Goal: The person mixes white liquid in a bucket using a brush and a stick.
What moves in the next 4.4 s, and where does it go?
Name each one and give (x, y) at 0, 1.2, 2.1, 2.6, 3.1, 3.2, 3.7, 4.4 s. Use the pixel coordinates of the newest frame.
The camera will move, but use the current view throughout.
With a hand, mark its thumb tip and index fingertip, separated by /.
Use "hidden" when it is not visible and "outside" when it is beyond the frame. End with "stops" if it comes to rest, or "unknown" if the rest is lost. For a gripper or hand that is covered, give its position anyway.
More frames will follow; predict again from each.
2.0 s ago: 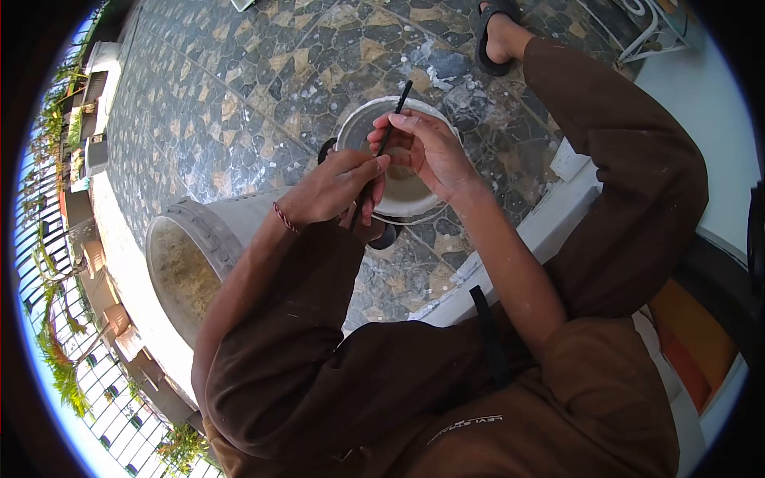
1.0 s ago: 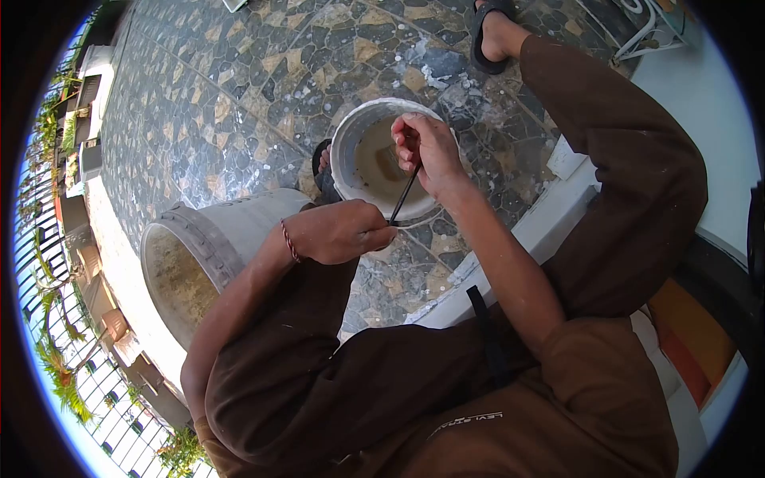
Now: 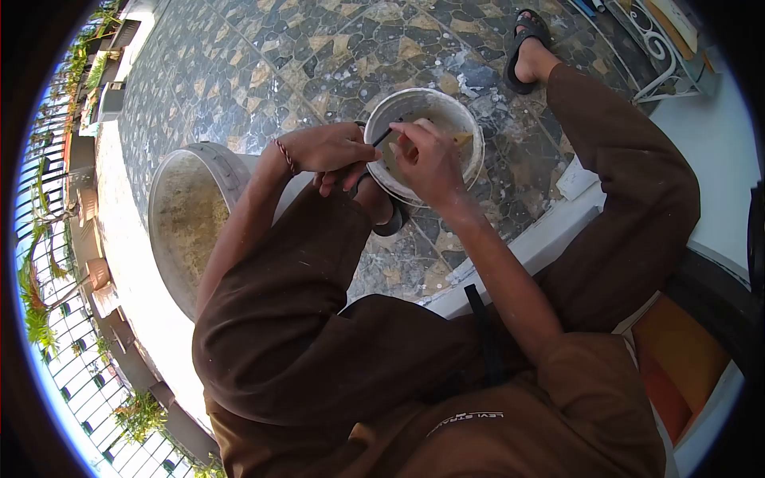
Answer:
thin black stick: (373, 148) (410, 131) (408, 128) (405, 133) (398, 126) (396, 125) (395, 137) (416, 121)
left hand: (380, 148)/(341, 184) (358, 104)/(332, 123) (359, 105)/(335, 122) (359, 107)/(333, 126) (359, 106)/(334, 124) (359, 107)/(336, 124) (361, 113)/(338, 131) (363, 115)/(345, 120)
right hand: (399, 148)/(397, 126) (394, 128)/(393, 127) (398, 125)/(400, 126) (395, 136)/(396, 132) (387, 125)/(389, 125) (389, 125)/(390, 124) (391, 138)/(387, 136) (397, 123)/(400, 131)

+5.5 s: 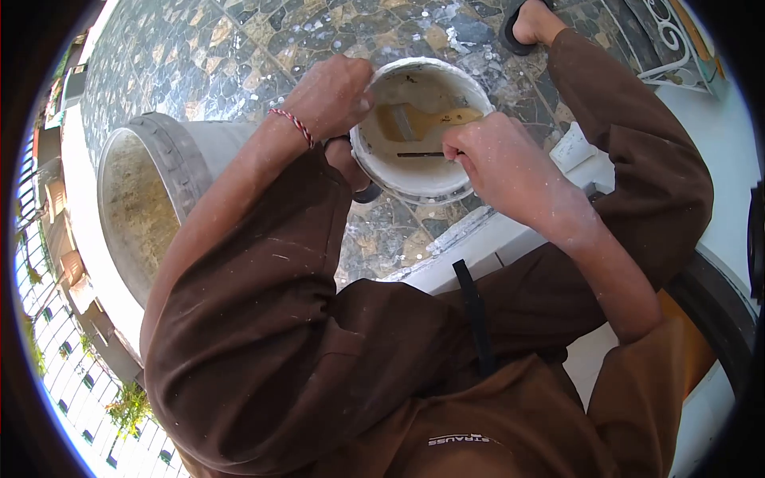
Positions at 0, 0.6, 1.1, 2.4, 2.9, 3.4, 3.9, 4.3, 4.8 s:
thin black stick: (430, 154) (452, 169) (441, 173) (442, 163) (452, 164) (445, 171) (435, 170) (437, 162) (418, 159)
small white bucket: (423, 130) (454, 149) (450, 156) (453, 155) (456, 156) (455, 154) (454, 152) (438, 143) (420, 131)
left hand: (367, 97)/(361, 83) (411, 132)/(438, 82) (417, 144)/(441, 105) (429, 141)/(430, 118) (439, 144)/(422, 127) unknown
right hand: (469, 154)/(460, 148) (471, 156)/(466, 157) (459, 167)/(448, 160) (462, 157)/(452, 149) (470, 151)/(460, 138) (459, 156)/(444, 140) (458, 162)/(452, 160) (469, 154)/(464, 154) (449, 152)/(436, 147)

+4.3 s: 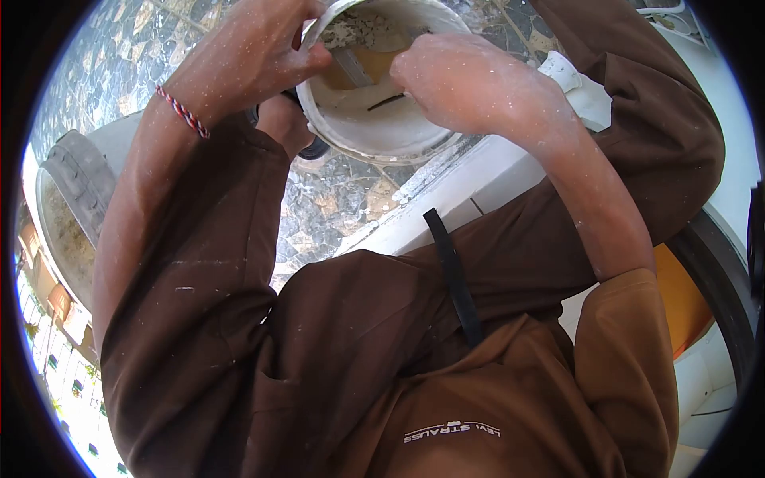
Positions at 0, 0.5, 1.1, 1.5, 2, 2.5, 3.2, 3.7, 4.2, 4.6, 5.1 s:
thin black stick: (387, 102) (361, 101) (385, 138) (382, 141) (384, 146) (389, 145) (385, 143) (385, 148) (382, 136) (391, 140) (374, 141)
small white bucket: (386, 78) (363, 67) (401, 103) stops
left hand: (331, 48)/(327, 25) (284, 49)/(281, 46) (292, 72)/(277, 48) (286, 47)/(274, 19) (295, 49)/(269, 33) (290, 47)/(266, 32) (279, 48)/(263, 24) (280, 54)/(265, 29) (281, 50)/(267, 25) (279, 50)/(266, 23) (286, 51)/(268, 29)
right hand: (428, 87)/(421, 88) (400, 87)/(384, 83) (414, 123)/(403, 119) (408, 135)/(400, 134) (409, 141)/(403, 142) (416, 131)/(410, 132) (380, 135)/(382, 141) (387, 135)/(386, 135) (402, 115)/(391, 115) (417, 123)/(404, 125) (397, 142)/(389, 140)

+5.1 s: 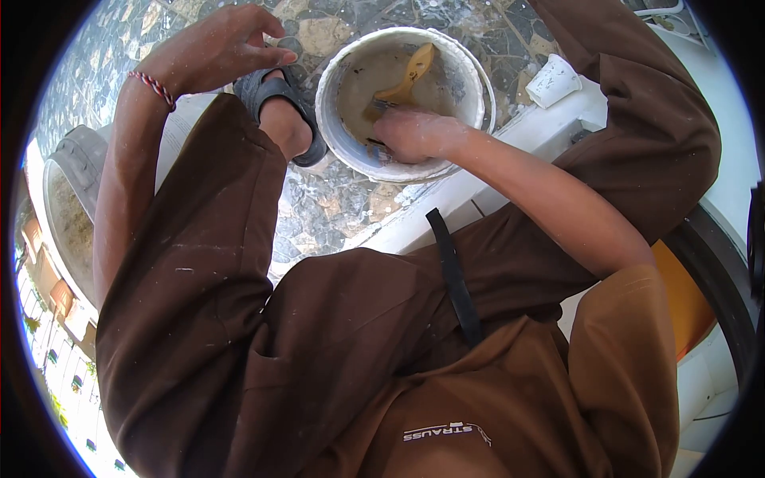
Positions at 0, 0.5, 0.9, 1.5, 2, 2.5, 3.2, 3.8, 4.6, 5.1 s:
thin black stick: (377, 142) (384, 143) (381, 147) (351, 148) (365, 149) (343, 140) (393, 150) hidden hidden hidden
small white bucket: (402, 104) (402, 104) (402, 104) (385, 114) (387, 114) (386, 113) (409, 121) stops
left hand: (292, 54)/(274, 32) (291, 50)/(275, 28) (290, 54)/(276, 32) (324, 92)/(282, 94) (330, 76)/(305, 85) (327, 74)/(296, 93) (344, 99)/(336, 89) (343, 107)/(323, 104) (342, 110)/(318, 110) (340, 108)/(312, 111)
right hand: (399, 144)/(391, 142) (413, 137)/(402, 139) (406, 147)/(400, 146) (371, 157)/(368, 153) (385, 149)/(381, 145) (365, 152)/(360, 146) (411, 140)/(397, 136) (399, 158)/(394, 152) (405, 149)/(395, 145) (400, 149)/(393, 145)

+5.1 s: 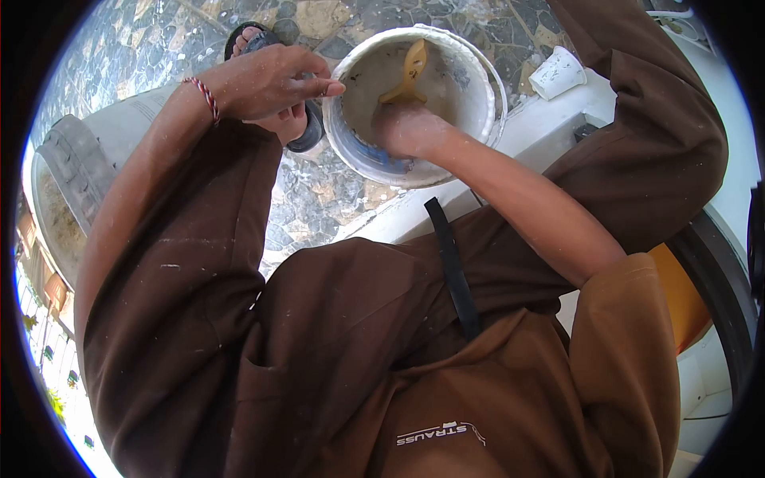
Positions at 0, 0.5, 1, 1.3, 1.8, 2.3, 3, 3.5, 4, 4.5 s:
right hand: (399, 136)/(391, 131) (397, 130)/(391, 127) (391, 132)/(389, 128) (382, 130)/(381, 128) (372, 129)/(369, 125) (369, 133)/(370, 124) (372, 133)/(366, 129) (379, 135)/(376, 132) (378, 141)/(369, 135) (376, 143)/(369, 139)

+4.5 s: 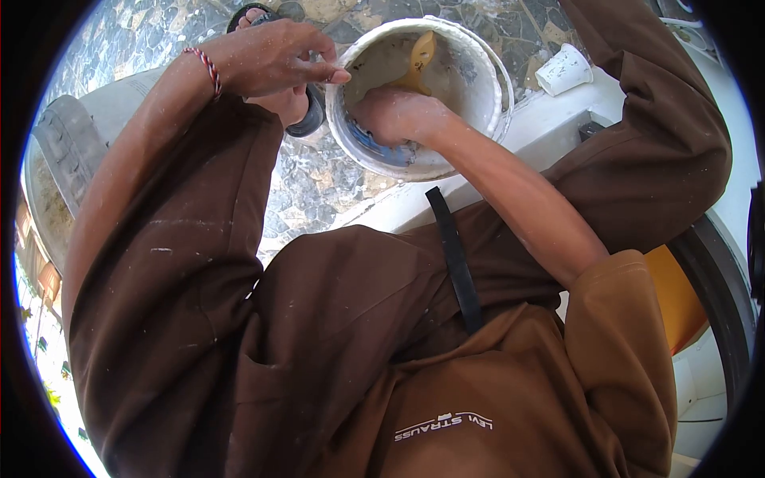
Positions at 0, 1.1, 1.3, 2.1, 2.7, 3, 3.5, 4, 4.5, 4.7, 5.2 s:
left hand: (339, 80)/(315, 64) (340, 77)/(313, 69) (340, 77)/(312, 73) (343, 78)/(312, 72) (342, 80)/(308, 82) (338, 81)/(306, 78) (342, 73)/(311, 72) (345, 71)/(314, 70) (347, 72)/(307, 75) stops

